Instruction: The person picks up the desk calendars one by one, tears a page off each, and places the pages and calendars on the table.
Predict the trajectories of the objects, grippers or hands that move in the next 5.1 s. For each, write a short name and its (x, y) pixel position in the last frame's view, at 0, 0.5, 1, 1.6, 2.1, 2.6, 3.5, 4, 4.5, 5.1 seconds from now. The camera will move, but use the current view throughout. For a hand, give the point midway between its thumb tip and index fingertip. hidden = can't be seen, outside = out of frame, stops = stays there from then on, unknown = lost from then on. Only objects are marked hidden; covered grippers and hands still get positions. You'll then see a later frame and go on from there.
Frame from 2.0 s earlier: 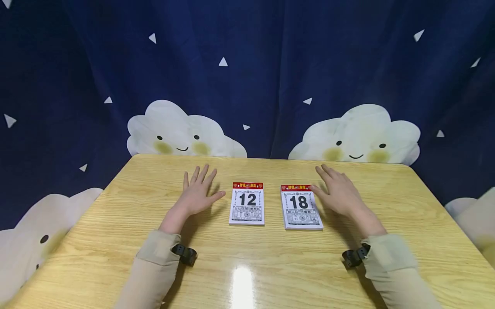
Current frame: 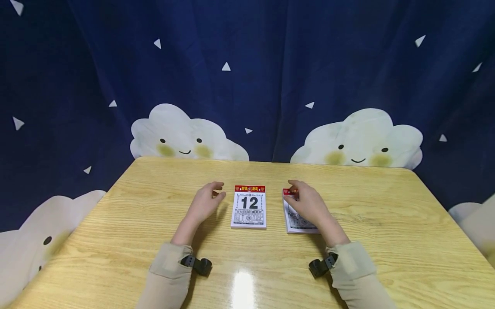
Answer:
tear-off calendar with red header: (249, 207) (249, 207) (249, 207) (249, 207) (249, 207) (249, 206) (250, 203) (252, 196) (254, 190) (260, 180)
calendar page numbered 12: (249, 209) (249, 209) (249, 209) (249, 209) (249, 209) (249, 209) (250, 206) (252, 198) (254, 192) (260, 183)
left hand: (227, 188) (230, 190) (231, 193) (234, 197) (238, 204) (238, 206) (238, 199) (239, 193) (240, 187) (245, 179)
right hand: (288, 188) (283, 191) (279, 194) (274, 198) (268, 205) (267, 207) (268, 203) (270, 192) (272, 189) (279, 177)

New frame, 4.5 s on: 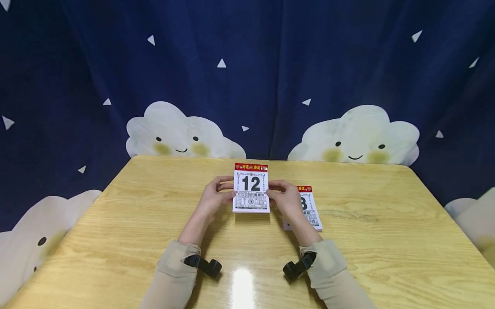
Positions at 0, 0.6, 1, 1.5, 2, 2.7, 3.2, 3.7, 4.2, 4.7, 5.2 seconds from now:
tear-off calendar with red header: (251, 188) (257, 178) (261, 174) (260, 174) stops
calendar page numbered 12: (251, 191) (257, 182) (261, 177) (260, 177) (259, 177) (260, 177) (259, 176) (260, 175) (260, 173) (264, 171) (268, 169)
left hand: (237, 185) (242, 177) (245, 172) (244, 173) (244, 173) (245, 174) (245, 174) stops
right hand: (269, 187) (276, 175) (281, 170) (280, 170) (273, 174) (254, 198) (255, 195) (258, 194) (265, 184) (277, 173) (282, 166)

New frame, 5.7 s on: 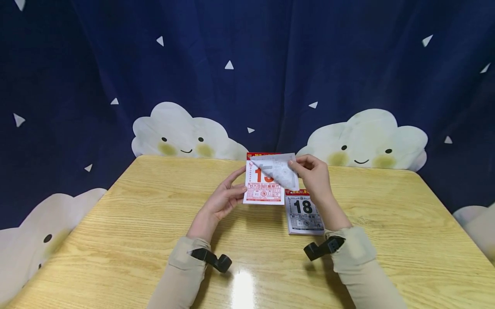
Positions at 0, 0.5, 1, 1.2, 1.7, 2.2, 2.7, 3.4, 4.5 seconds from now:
tear-off calendar with red header: (265, 179) (263, 178) (261, 177) (260, 177) (258, 176) (255, 175) (252, 175) (241, 180) (230, 190)
calendar page numbered 12: (278, 168) (281, 166) (282, 163) (282, 162) (285, 160) (292, 156) (299, 154) (288, 168) (271, 185)
right hand: (293, 162) (297, 161) (301, 159) (301, 159) (304, 159) (313, 158) (321, 157) (305, 165) (281, 181)

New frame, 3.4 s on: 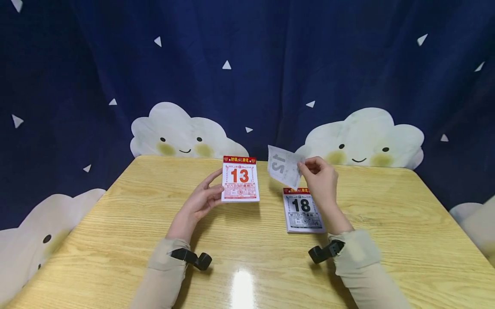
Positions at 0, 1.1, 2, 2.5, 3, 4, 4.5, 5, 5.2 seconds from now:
tear-off calendar with red header: (240, 179) (229, 189) (228, 198) (226, 201) (224, 204) stops
calendar page numbered 12: (285, 167) (269, 184) (257, 203) (257, 205) stops
left hand: (225, 179) (215, 186) (216, 192) (214, 196) (211, 201) (210, 204) (217, 196) (241, 195) (250, 196)
right hand: (302, 163) (279, 180) (257, 213) (253, 221) (251, 222) (251, 221) (262, 210) (283, 200) (291, 199)

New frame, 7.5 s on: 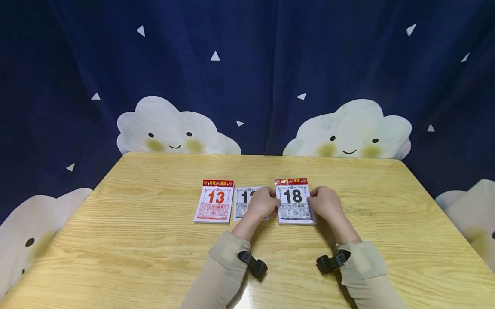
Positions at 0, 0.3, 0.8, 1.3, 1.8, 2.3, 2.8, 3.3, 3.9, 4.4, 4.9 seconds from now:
tear-off calendar with red header: (295, 201) (294, 196) (288, 190) (276, 185) (268, 182) (268, 177) (266, 176) (263, 175) stops
calendar page numbered 18: (295, 203) (294, 199) (288, 192) (276, 187) (268, 186) (268, 181) (266, 180) (263, 178) (262, 177) (263, 176) (264, 172)
left hand: (280, 199) (279, 192) (272, 186) (261, 181) (252, 179) (252, 174) (250, 174) stops
right hand: (313, 199) (311, 194) (305, 186) (295, 179) (286, 177) (287, 173) (285, 171) (272, 181) (260, 196) (264, 194) (275, 177)

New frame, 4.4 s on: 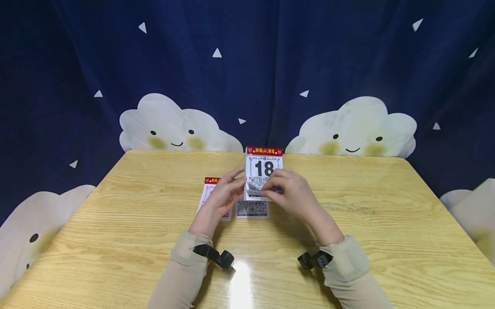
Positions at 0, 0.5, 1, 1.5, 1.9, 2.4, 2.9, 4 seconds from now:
calendar page numbered 18: (265, 174) (265, 170) (272, 170) (277, 166) (279, 165) (282, 161) (290, 157) (327, 151)
right hand: (265, 192) (277, 175) (288, 167) (294, 164) (298, 162) (302, 157) (313, 154) (350, 150)

